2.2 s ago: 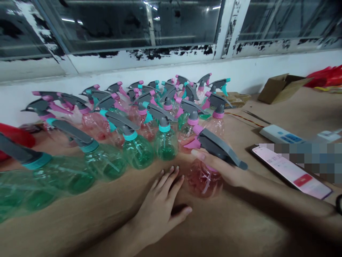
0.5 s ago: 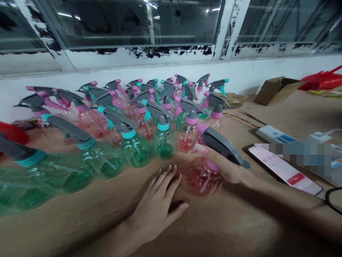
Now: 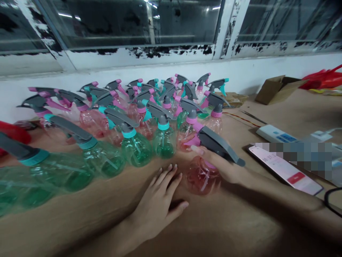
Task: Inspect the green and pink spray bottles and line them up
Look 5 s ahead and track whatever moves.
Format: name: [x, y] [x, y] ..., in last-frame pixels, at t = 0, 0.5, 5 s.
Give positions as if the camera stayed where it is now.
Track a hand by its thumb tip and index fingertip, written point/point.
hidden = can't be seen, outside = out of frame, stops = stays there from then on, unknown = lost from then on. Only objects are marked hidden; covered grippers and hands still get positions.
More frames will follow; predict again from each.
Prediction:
right hand: [193, 150]/[186, 144] [191, 151]/[187, 145] [196, 153]/[192, 148]

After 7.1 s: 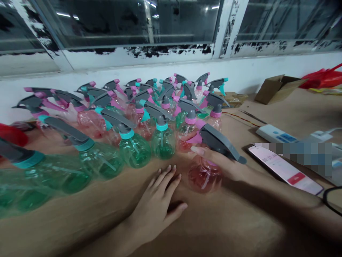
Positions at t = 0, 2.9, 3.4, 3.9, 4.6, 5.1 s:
pink spray bottle: [206, 164] [205, 163] hidden hidden [237, 154] [241, 117]
right hand: [195, 152]/[186, 145] [199, 149]/[191, 153] unknown

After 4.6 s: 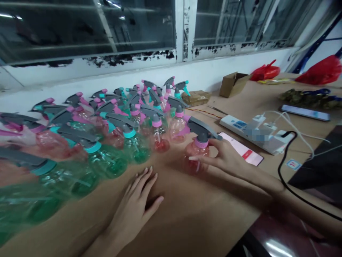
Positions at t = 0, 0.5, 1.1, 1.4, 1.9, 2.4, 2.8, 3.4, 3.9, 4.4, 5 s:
pink spray bottle: [198, 148] [203, 115] [198, 116] [199, 117] [196, 122] stops
green spray bottle: hidden hidden hidden hidden outside outside outside outside outside [161, 178] [163, 170]
left hand: [160, 197]/[158, 176] [170, 189]/[169, 172] [171, 188]/[170, 170] [172, 188]/[171, 170] [143, 238]/[142, 208] outside unknown
right hand: [192, 159]/[195, 149] [199, 116]/[202, 111] [194, 119]/[196, 113] [198, 119]/[201, 106] [159, 209]/[157, 194] outside unknown

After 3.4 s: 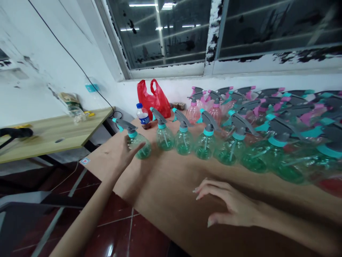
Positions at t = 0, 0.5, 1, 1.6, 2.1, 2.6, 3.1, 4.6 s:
green spray bottle: [137, 141] [220, 183] outside outside outside outside outside outside
left hand: [144, 142]/[136, 136] [244, 204]/[232, 175] outside [313, 226]/[322, 191] [294, 219]/[302, 196] [294, 218]/[300, 196] [294, 217]/[302, 195] [292, 214]/[301, 194]
right hand: [208, 230]/[198, 203] [260, 213]/[252, 174] outside outside outside unknown

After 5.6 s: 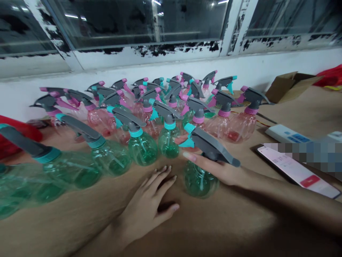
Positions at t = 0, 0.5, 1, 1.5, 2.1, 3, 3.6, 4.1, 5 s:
green spray bottle: [203, 167] [203, 165] [203, 165] [203, 165] [204, 164] [203, 164] [198, 172] [145, 206] outside
green spray bottle: [9, 198] [9, 198] [9, 198] [9, 198] [9, 198] [9, 198] [9, 198] [9, 198] outside
left hand: [175, 204]/[176, 178] [174, 202]/[174, 178] [174, 202]/[174, 178] [174, 201]/[174, 177] [174, 201]/[174, 177] [174, 200]/[175, 178] [176, 204]/[174, 173] [157, 233]/[138, 189] outside

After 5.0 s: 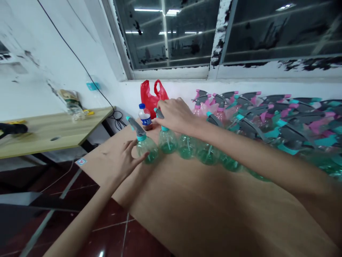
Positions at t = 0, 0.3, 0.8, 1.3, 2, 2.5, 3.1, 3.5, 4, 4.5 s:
green spray bottle: [145, 145] [145, 135] [148, 130] [153, 132] stops
green spray bottle: [167, 136] [167, 135] [166, 147] [275, 209] outside outside outside outside outside outside
left hand: [148, 151]/[142, 142] [146, 139]/[141, 131] [152, 136]/[146, 127] [223, 206]/[214, 175] outside outside [317, 238]/[304, 202] [318, 237]/[308, 205] [316, 237]/[308, 204] [317, 236]/[308, 202]
right hand: [155, 118]/[160, 112] [158, 116]/[159, 113] [154, 129]/[156, 124] [255, 179]/[248, 170] outside outside outside outside outside outside

